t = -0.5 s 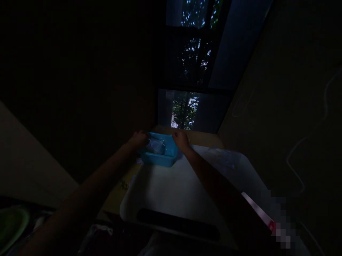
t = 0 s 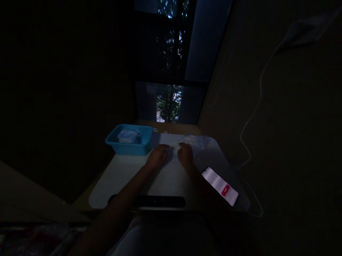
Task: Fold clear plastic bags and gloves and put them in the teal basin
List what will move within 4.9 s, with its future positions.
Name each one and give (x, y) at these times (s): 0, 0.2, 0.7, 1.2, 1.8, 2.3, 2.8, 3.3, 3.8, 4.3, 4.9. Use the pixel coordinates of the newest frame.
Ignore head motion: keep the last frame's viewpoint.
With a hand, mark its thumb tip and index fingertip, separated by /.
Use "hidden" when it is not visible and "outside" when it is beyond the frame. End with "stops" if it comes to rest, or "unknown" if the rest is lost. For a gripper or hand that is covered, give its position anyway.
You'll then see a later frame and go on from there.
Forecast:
clear plastic glove: (175, 148) (175, 148) (177, 149) (179, 156) (173, 156) (170, 157) (175, 155) (175, 156) (174, 157) (171, 154) (172, 157)
left hand: (165, 152)/(169, 147) (168, 153)/(171, 149) (173, 150)/(174, 152) (169, 150)/(169, 150) (163, 150)/(164, 149) (164, 149)/(163, 148) (169, 148)/(169, 145) (169, 147)/(167, 150) (171, 151)/(169, 146) (163, 144)/(163, 146) (164, 147)/(165, 146)
right hand: (181, 150)/(178, 144) (181, 156)/(180, 153) (173, 156)/(170, 158) (185, 152)/(183, 146) (183, 152)/(180, 150) (178, 155)/(177, 155) (181, 151)/(181, 155) (180, 150)/(180, 154) (181, 150)/(179, 151) (181, 154)/(177, 150) (181, 153)/(180, 157)

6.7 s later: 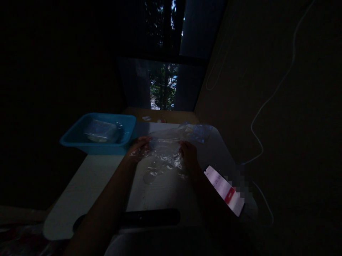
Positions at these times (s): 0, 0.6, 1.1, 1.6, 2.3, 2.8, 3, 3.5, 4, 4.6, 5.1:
clear plastic glove: (162, 157) (157, 155) (157, 157) (159, 157) (167, 162) (165, 154) (161, 150) (159, 174) (158, 171) stops
left hand: (150, 139)/(149, 139) (141, 135)/(138, 140) (151, 141)/(155, 138) (152, 139)/(156, 138) (147, 137)/(151, 136) (149, 129)/(147, 131) (138, 148)/(139, 146) (135, 196)/(143, 188) (171, 210)/(168, 185) (170, 215)/(172, 191) (170, 215)/(172, 191)
right hand: (180, 142)/(180, 149) (178, 147)/(175, 144) (177, 146)/(175, 151) (175, 148)/(174, 152) (181, 150)/(182, 151) (180, 136)/(178, 140) (183, 146)/(177, 145) (190, 175)/(179, 171) (169, 195)/(165, 180) (190, 164)/(188, 158) (190, 158)/(187, 157)

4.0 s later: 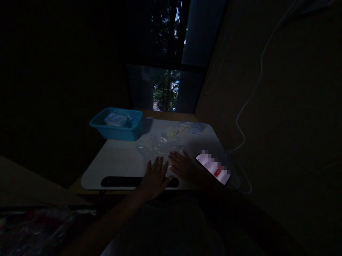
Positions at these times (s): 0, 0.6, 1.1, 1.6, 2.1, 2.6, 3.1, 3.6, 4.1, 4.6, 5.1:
right hand: (170, 168)/(167, 159) (187, 149)/(186, 146) (187, 145)/(185, 145) (181, 153)/(176, 146) (183, 150)/(181, 142) (172, 141)/(170, 136) (173, 151)/(169, 143) (174, 144)/(171, 137) (165, 146)/(163, 139) (161, 153)/(157, 144) (155, 148)/(152, 140)

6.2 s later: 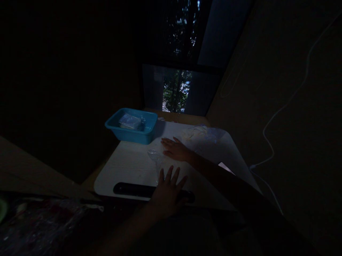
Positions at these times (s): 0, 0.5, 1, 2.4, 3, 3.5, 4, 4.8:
clear plastic glove: (173, 161) (172, 161) (172, 160) (176, 158) (175, 162) (178, 162) (177, 164) (177, 167)
left hand: (186, 199)/(188, 176) (186, 200)/(187, 177) (185, 200)/(187, 177) (185, 193)/(188, 175) (159, 190)/(163, 187) (164, 182)/(167, 181) (163, 181)/(166, 174) (161, 179)/(162, 177)
right hand: (163, 153)/(160, 144) (153, 156)/(156, 140) (150, 145)/(155, 134) (194, 164)/(189, 161) (193, 186)/(192, 187) unknown

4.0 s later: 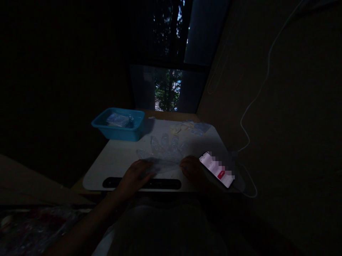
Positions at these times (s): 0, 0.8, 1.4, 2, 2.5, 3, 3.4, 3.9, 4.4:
left hand: (151, 172)/(154, 166) (149, 170)/(151, 170) (141, 164)/(144, 157) (140, 156)/(138, 149) (140, 152)/(136, 149) (141, 150)/(142, 148) (149, 146)/(151, 143) (161, 144)/(162, 143) (151, 167)/(155, 161)
right hand: (182, 167)/(179, 167) (183, 168)/(181, 168) (186, 170)/(178, 163) (176, 169)/(173, 160) (173, 173)/(170, 163) (173, 173)/(170, 164) (171, 173)/(168, 164) (165, 171)/(162, 167) (167, 159)/(157, 153)

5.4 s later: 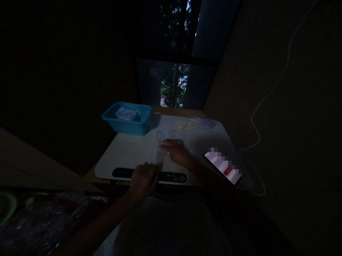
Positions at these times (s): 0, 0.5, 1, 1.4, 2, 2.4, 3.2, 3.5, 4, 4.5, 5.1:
left hand: (156, 174)/(157, 171) (156, 179)/(161, 172) (156, 174)/(158, 159) (159, 162)/(157, 152) (155, 176)/(156, 165) (153, 183)/(156, 171) (151, 181)/(154, 171) (151, 177)/(156, 169) (155, 164)/(160, 158) (154, 166)/(159, 165) (154, 150)/(157, 147)
right hand: (171, 152)/(160, 147) (168, 153)/(157, 149) (168, 155)/(156, 152) (167, 154)/(156, 150) (169, 154)/(156, 151) (168, 154)/(156, 151) (169, 148)/(157, 145) (171, 147)/(157, 141) (182, 156)/(175, 154) (184, 169)/(181, 168) (193, 145)/(191, 144)

